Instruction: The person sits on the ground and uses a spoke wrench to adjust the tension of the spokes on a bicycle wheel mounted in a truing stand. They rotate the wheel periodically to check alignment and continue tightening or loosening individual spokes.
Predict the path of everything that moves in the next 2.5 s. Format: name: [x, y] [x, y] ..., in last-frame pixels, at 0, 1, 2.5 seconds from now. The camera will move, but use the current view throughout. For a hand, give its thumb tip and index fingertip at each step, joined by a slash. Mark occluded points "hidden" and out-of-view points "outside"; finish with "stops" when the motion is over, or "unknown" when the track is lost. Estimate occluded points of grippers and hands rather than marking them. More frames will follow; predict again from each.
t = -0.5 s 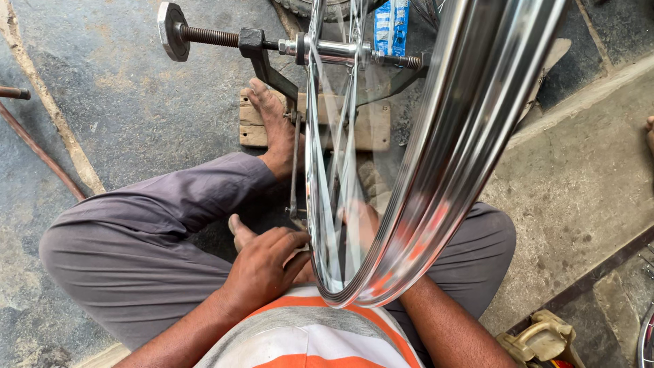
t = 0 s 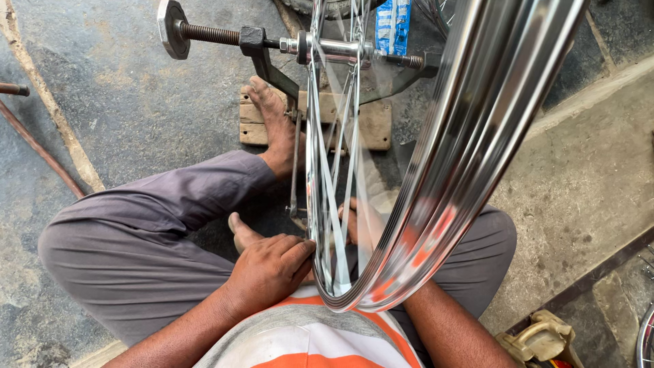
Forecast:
right hand: [341, 212]/[340, 216] [347, 200]/[348, 211] [321, 220]/[320, 209]

